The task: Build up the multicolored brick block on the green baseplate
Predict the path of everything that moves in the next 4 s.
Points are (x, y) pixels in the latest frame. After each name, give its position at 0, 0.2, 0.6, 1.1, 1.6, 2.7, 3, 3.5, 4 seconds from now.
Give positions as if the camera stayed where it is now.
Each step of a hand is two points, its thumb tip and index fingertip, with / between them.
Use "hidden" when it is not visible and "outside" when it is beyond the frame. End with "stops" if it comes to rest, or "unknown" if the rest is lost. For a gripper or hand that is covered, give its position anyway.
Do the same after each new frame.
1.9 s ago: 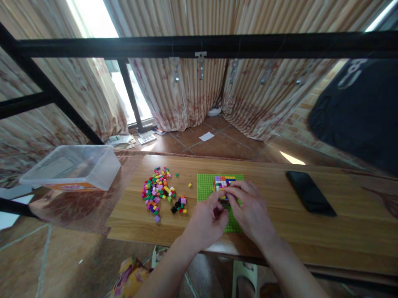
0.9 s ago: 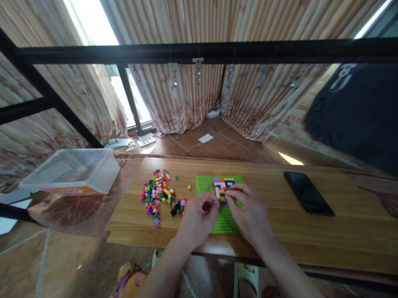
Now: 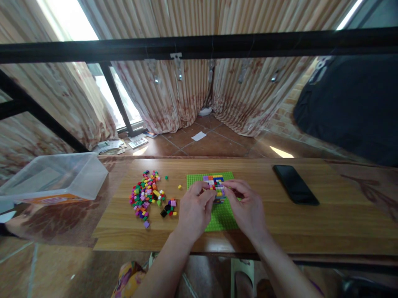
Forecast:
small yellow brick: (175, 214) (175, 214) (175, 214) (175, 214) (175, 214) (175, 214) (175, 214) (190, 202) (207, 189)
left hand: (214, 196)/(218, 197) (215, 195)/(219, 196) (210, 197)/(213, 179) (211, 196)/(212, 177) (211, 196)/(213, 177) (207, 197)/(206, 177) (174, 210)/(180, 211) (175, 211)/(179, 215) (207, 193)/(208, 190)
right hand: (227, 189)/(221, 186) (226, 188)/(220, 186) (220, 190)/(218, 184) (219, 192)/(219, 183) (220, 191)/(219, 184) (220, 188)/(221, 184) (226, 185)/(225, 183) (225, 184)/(225, 183) (211, 194)/(207, 190)

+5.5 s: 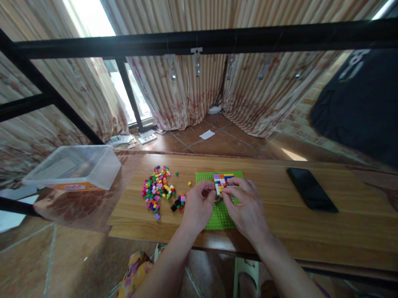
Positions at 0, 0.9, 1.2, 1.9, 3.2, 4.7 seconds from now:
small yellow brick: (190, 183) (190, 183) (190, 183) hidden (222, 190) (222, 190)
left hand: (213, 192)/(218, 188) (180, 191)/(185, 190) unknown
right hand: (225, 192)/(221, 194) (239, 185)/(236, 185) (238, 185)/(234, 187) (241, 183)/(237, 184) (226, 194)/(220, 190) (228, 190)/(220, 189)

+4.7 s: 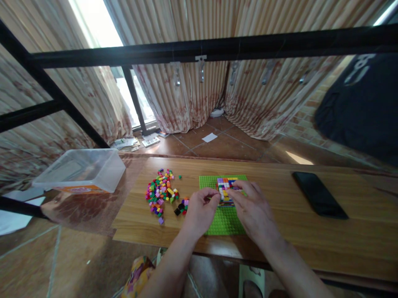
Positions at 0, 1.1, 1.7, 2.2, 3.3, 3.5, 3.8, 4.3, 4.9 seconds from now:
left hand: (220, 196)/(223, 200) (218, 197)/(223, 201) (195, 190)/(199, 192) (168, 202)/(173, 201) (162, 198)/(168, 191) (168, 197)/(175, 193) (175, 200)/(182, 200) (173, 206)/(182, 201) (181, 204)/(182, 204)
right hand: (233, 194)/(225, 193) (232, 201)/(226, 195) (238, 198)/(232, 192) (240, 196)/(235, 192) (236, 198)/(232, 194) (235, 198)/(231, 194) stops

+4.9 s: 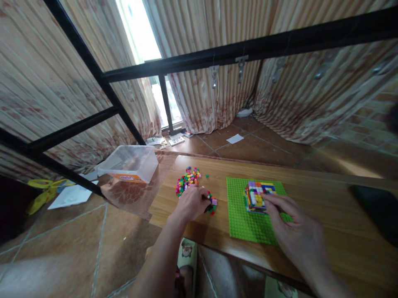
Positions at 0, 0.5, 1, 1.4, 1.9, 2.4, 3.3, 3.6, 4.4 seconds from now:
black and lime bricks: hidden hidden hidden (194, 192) (169, 199) (171, 202) (167, 198) (166, 197) (165, 195)
pink square brick: (215, 201) (215, 201) (215, 200) (215, 199) (176, 207) (174, 207) stops
left hand: (208, 201)/(208, 202) (206, 201)/(209, 202) (210, 201)/(211, 201) (197, 195)/(198, 197) (169, 203)/(171, 199) (175, 208)/(173, 200) (167, 201)/(171, 192) (167, 196)/(171, 186) (204, 197)/(210, 197)
right hand: (267, 204)/(261, 199) (245, 209)/(237, 203) (218, 200)/(214, 202) (216, 198)/(214, 201) (178, 207)/(174, 210) (185, 192)/(184, 191) (173, 206)/(171, 204) (190, 211)/(192, 210) (221, 203)/(216, 203)

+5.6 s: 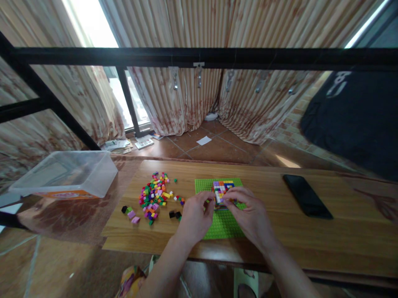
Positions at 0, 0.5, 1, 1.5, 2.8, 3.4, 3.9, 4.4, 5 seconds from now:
pile of small multicolored bricks: (155, 195) (155, 195) (155, 195) (155, 195) (152, 196) (145, 185) (148, 195) stops
left hand: (212, 203)/(219, 201) (216, 196)/(211, 185) (223, 199)/(218, 185) (224, 198)/(216, 182) (150, 186)/(147, 178) (165, 188)/(163, 180) (153, 176)/(151, 170) (165, 175)/(171, 179) (162, 193)/(171, 186)
right hand: (224, 199)/(221, 201) (236, 191)/(240, 179) (227, 198)/(231, 181) (228, 192)/(233, 181) (160, 225)/(168, 197) (169, 205)/(165, 187) (181, 199)/(180, 188) (183, 200)/(177, 196) (177, 186)/(178, 186)

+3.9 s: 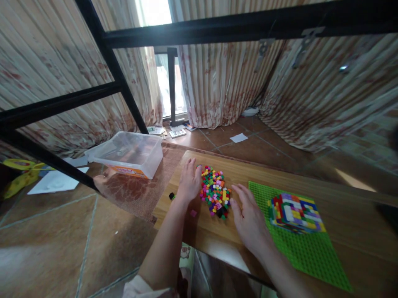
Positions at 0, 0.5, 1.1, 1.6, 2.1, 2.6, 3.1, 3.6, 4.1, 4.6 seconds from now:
orange square brick: hidden hidden hidden (229, 184) (234, 184) (233, 187) (226, 197) (229, 193) hidden hidden
left hand: (200, 167)/(196, 160) (213, 169)/(217, 174) (208, 187)/(217, 181) (209, 182)/(213, 185) (214, 186)/(214, 183) (212, 187)/(216, 186) (183, 186)/(185, 187) (179, 194)/(183, 194) (213, 179)/(216, 192) (193, 180)/(196, 180)
right hand: (233, 199)/(229, 187) (234, 201)/(226, 194) (224, 183)/(222, 183) (233, 181)/(224, 184) (236, 185)/(234, 183) (234, 187)/(231, 185) (225, 200)/(224, 200) (220, 205)/(222, 209) (216, 195)/(214, 193) (220, 182)/(218, 182)

